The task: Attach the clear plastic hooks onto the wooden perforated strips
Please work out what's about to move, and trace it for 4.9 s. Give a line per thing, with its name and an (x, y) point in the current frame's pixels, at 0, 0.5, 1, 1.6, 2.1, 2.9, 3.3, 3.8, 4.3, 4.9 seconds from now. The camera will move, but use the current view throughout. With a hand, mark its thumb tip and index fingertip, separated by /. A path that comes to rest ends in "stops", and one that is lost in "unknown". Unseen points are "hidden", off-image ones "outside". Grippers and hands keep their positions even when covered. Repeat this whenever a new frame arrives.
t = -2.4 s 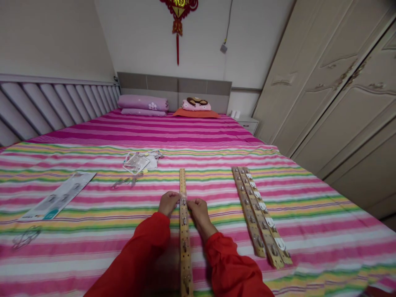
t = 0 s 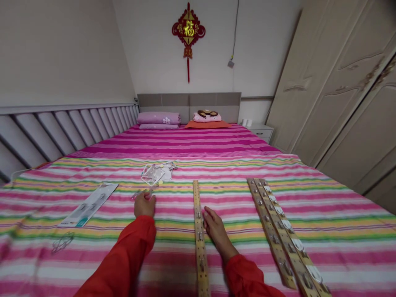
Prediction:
clear plastic hook: (148, 194) (145, 195) (184, 210) (190, 228) (200, 225) (196, 199) stops
left hand: (154, 196)/(151, 196) (150, 197)/(148, 200) (184, 214)/(180, 214) (190, 225)/(186, 225) (199, 223)/(196, 222) (196, 198)/(194, 198) (196, 198)/(194, 198) (196, 198)/(193, 199) (196, 199)/(194, 196) (194, 198)/(194, 194)
right hand: (204, 211)/(203, 206) (204, 211)/(203, 207) (207, 211)/(204, 209) (207, 220)/(205, 222) (202, 214)/(203, 219) (200, 197)/(201, 198) (200, 198)/(200, 199) (200, 198)/(200, 199) (200, 199)/(200, 198) (200, 199)/(197, 195)

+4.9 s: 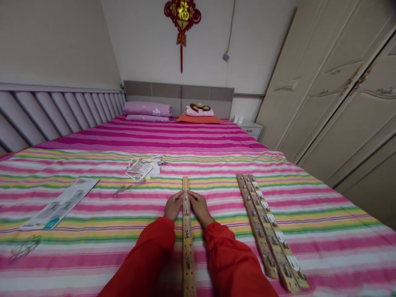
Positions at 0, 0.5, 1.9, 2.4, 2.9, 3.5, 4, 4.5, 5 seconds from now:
clear plastic hook: (186, 197) (185, 216) stops
clear plastic hook: (123, 188) (123, 188) (121, 191) (119, 193) (117, 194) (175, 204) (188, 214) (188, 195) (186, 195)
left hand: (183, 194)/(184, 190) (178, 200)/(179, 196) (121, 193)/(122, 191) (119, 198)/(118, 195) (121, 194)/(119, 194) (173, 212)/(170, 210) (189, 218)/(186, 218) (187, 196)/(184, 195) (186, 195)/(183, 195)
right hand: (189, 195)/(186, 190) (192, 199)/(191, 210) (195, 216)/(189, 223) (196, 216)/(191, 225) (196, 215)/(192, 227) (200, 214)/(197, 218) (194, 215)/(193, 217) (190, 195)/(190, 197) (190, 195)/(191, 196)

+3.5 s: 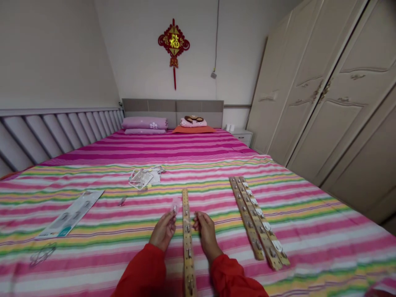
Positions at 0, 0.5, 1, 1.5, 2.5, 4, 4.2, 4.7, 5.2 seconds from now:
clear plastic hook: (176, 205) (188, 212) (186, 196) (185, 198) (185, 201) stops
clear plastic hook: (142, 191) (142, 191) (142, 191) (142, 191) (142, 191) (142, 191) (142, 191) (148, 187) (159, 191)
left hand: (175, 213)/(172, 211) (189, 215)/(186, 217) (186, 197)/(183, 197) (185, 198)/(183, 198) (184, 199)/(182, 201) (178, 198)/(177, 195) (156, 194)/(157, 192) (148, 187)/(147, 185) (166, 195)/(163, 196)
right hand: (198, 212)/(195, 217) (192, 212)/(191, 215) (188, 196)/(189, 199) (188, 197)/(189, 198) (188, 198)/(189, 200) (191, 198)/(190, 194) (192, 199)/(191, 197) (192, 197)/(190, 202) (193, 197)/(191, 202)

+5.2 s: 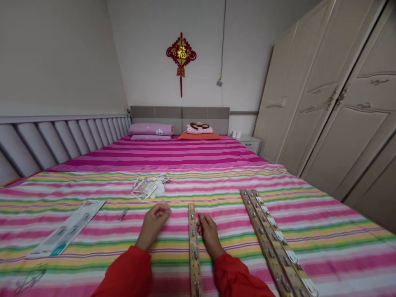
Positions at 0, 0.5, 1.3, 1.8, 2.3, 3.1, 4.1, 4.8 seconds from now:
wooden perforated strip: (195, 257) (195, 257) (195, 257) (195, 257) (195, 257) outside outside (197, 291)
clear plastic hook: (163, 208) (189, 226) (195, 231) (173, 236) (111, 238) (109, 242) stops
left hand: (171, 211)/(168, 212) (186, 237)/(189, 241) (193, 234)/(193, 230) (172, 231)/(171, 233) (110, 235)/(107, 236) (104, 279)/(104, 273) outside outside
right hand: (201, 214)/(199, 219) (194, 222)/(195, 225) (199, 225)/(199, 230) (196, 229)/(195, 232) (205, 239)/(204, 241) outside outside outside

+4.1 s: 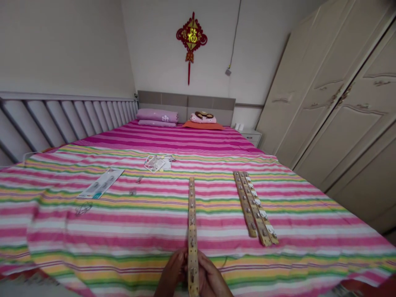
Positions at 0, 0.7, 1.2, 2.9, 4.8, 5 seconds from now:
wooden perforated strip: (192, 225) (195, 215) (195, 215) (175, 204) (154, 183) (151, 188)
left hand: (184, 252)/(189, 250) (179, 252)/(182, 250) (178, 231)/(147, 196) (158, 219)/(161, 219) unknown
right hand: (197, 253)/(191, 251) (214, 258)/(210, 254) (239, 234)/(264, 207) (179, 227)/(175, 222) (164, 195)/(161, 195) (165, 201)/(161, 200)

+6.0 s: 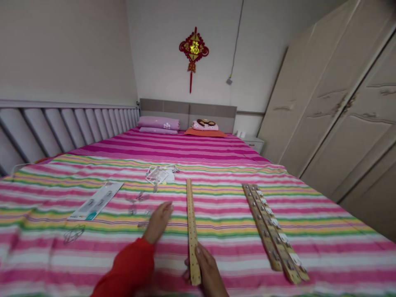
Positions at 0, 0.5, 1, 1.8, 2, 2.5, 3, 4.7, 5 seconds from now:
wooden perforated strip: (259, 223) (259, 223) (257, 218) (214, 192) (180, 187) (165, 195) (163, 196) (173, 207) (171, 204)
left hand: (172, 206)/(172, 202) (192, 223)/(189, 215) (190, 224)/(188, 217) (188, 222)/(188, 216) (184, 215)/(178, 205) (164, 194)/(153, 189) (152, 187)/(154, 187) (149, 184)/(146, 181) (146, 190)/(145, 183)
right hand: (197, 245)/(191, 242) (274, 276)/(267, 281) (280, 251)/(277, 257) (221, 218)/(215, 226) (189, 212)/(184, 222) (172, 216)/(168, 223) (170, 217)/(167, 216) (188, 233)/(183, 230) (191, 232)/(185, 234)

